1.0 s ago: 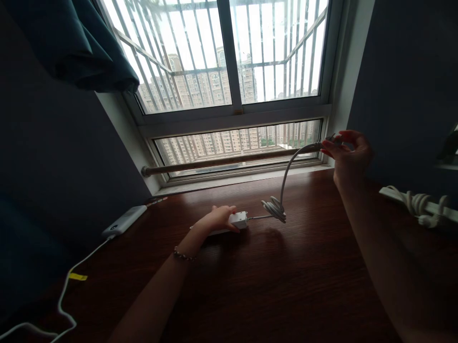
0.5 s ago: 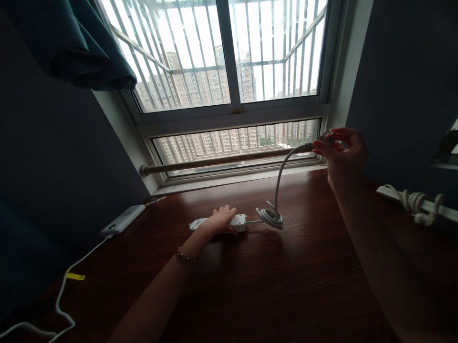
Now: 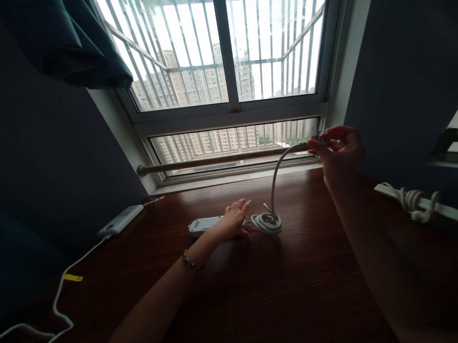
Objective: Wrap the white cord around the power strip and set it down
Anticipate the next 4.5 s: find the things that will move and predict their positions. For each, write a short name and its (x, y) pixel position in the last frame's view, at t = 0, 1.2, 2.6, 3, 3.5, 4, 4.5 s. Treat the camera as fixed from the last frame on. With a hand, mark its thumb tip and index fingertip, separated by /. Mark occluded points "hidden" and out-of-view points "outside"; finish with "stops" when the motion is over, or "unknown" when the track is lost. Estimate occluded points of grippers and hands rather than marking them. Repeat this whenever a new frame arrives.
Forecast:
white power strip with blue sockets and cord: (215, 227) (216, 227) (236, 236) (234, 234) (233, 234) (233, 234) (232, 227)
left hand: (247, 235)/(250, 204) (254, 213)/(253, 213) (246, 210)/(242, 209) (248, 207)/(241, 205) (253, 208)/(250, 205) (261, 212)/(261, 206) (257, 221)/(250, 206)
right hand: (310, 142)/(328, 132) (292, 175)/(284, 149) (279, 213)/(277, 219) (274, 181)/(273, 186) (260, 192)/(261, 194) (258, 207)/(262, 206) (261, 203)/(266, 200)

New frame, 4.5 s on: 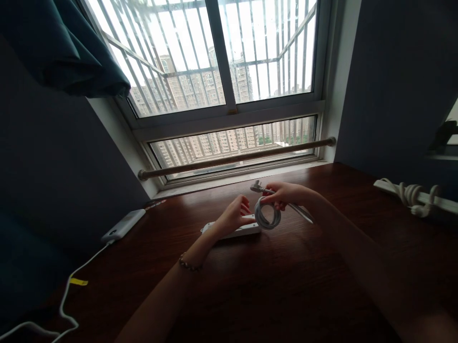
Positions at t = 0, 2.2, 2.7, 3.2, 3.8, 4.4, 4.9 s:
white power strip with blue sockets and cord: (232, 228) (157, 190) (146, 197) (154, 153) (148, 150) (117, 184) (110, 201)
left hand: (257, 221)/(250, 207) (126, 185)/(146, 173) (112, 174)/(146, 161) unknown
right hand: (259, 203)/(265, 200) (387, 160)/(388, 151) (388, 127)/(401, 117) (254, 187)/(247, 187) (215, 270)/(219, 261) (279, 176)/(279, 178) (336, 166)/(340, 165)

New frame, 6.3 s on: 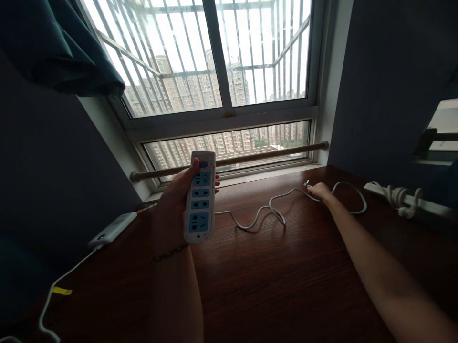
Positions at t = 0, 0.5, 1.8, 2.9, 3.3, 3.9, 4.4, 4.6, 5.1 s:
white power strip with blue sockets and cord: (200, 196) (220, 189) (192, 180) (240, 199) (247, 205) (228, 183) (241, 185) (237, 186) (235, 189)
left hand: (195, 166)/(211, 170) (208, 166)/(219, 165) (191, 164)/(205, 169) (237, 218)/(248, 203) unknown
right hand: (306, 188)/(310, 193) (306, 195)/(309, 195) (242, 197)/(241, 197) (263, 170)/(266, 170) (257, 175)/(260, 174) (243, 187)/(243, 180) (245, 179)/(251, 188) (243, 181)/(248, 190) (241, 182)/(246, 193)

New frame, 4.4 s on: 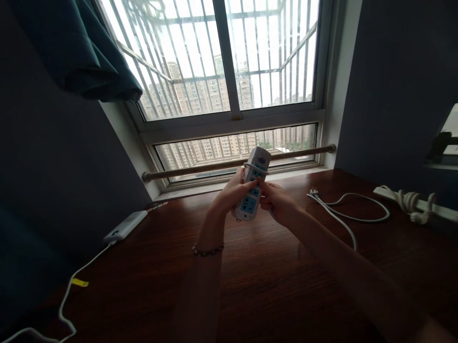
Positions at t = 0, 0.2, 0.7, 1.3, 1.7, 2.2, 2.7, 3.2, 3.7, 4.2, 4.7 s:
left hand: (261, 182)/(256, 174) (260, 193)/(255, 175) (255, 196)/(253, 178) (257, 195)/(253, 176) (256, 195)/(253, 176) stops

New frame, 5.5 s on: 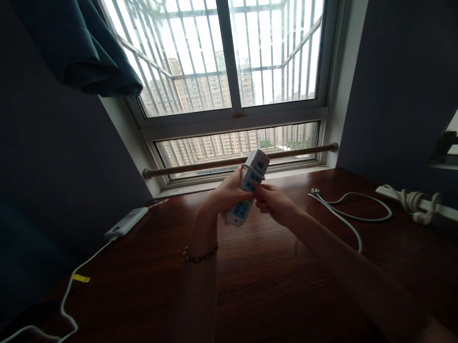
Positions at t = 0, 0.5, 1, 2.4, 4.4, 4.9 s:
white power strip with blue sockets and cord: (247, 188) (247, 188) (247, 188) (248, 186) (263, 175) (242, 166)
left hand: (255, 195)/(255, 178) (256, 195)/(255, 178) (256, 195)/(255, 178) (249, 197)/(248, 186) (266, 187)/(261, 180) (249, 174)/(238, 171)
right hand: (253, 181)/(258, 193) (253, 181)/(258, 193) (252, 182)/(257, 193) (253, 204)/(267, 204) (264, 175)/(266, 183) (260, 192)/(261, 195)

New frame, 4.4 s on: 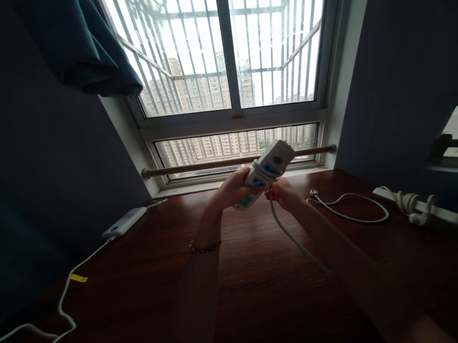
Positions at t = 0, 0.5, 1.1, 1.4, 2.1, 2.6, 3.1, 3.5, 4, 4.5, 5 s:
white power strip with blue sockets and cord: (262, 176) (241, 166) (249, 188) (260, 207) (281, 196) (264, 171) (258, 171) (242, 170) (250, 187) (272, 223) (310, 243)
left hand: (264, 188)/(260, 181) (248, 175)/(237, 172) (252, 200)/(247, 191) (256, 218)/(255, 208) (269, 213)/(269, 199) (265, 183)/(260, 177) (250, 183)/(252, 182) (244, 178)/(240, 177) (246, 200)/(246, 191) (248, 227)/(258, 216) (269, 237)/(283, 223)
right hand: (262, 176)/(264, 184) (259, 193)/(259, 196) (262, 197)/(268, 196) (262, 209)/(269, 193) (271, 171)/(264, 178) (266, 179)/(265, 181) (263, 173)/(255, 180) (261, 195)/(270, 197) (265, 196)/(267, 189) (260, 211)/(263, 196) (275, 169)/(272, 183)

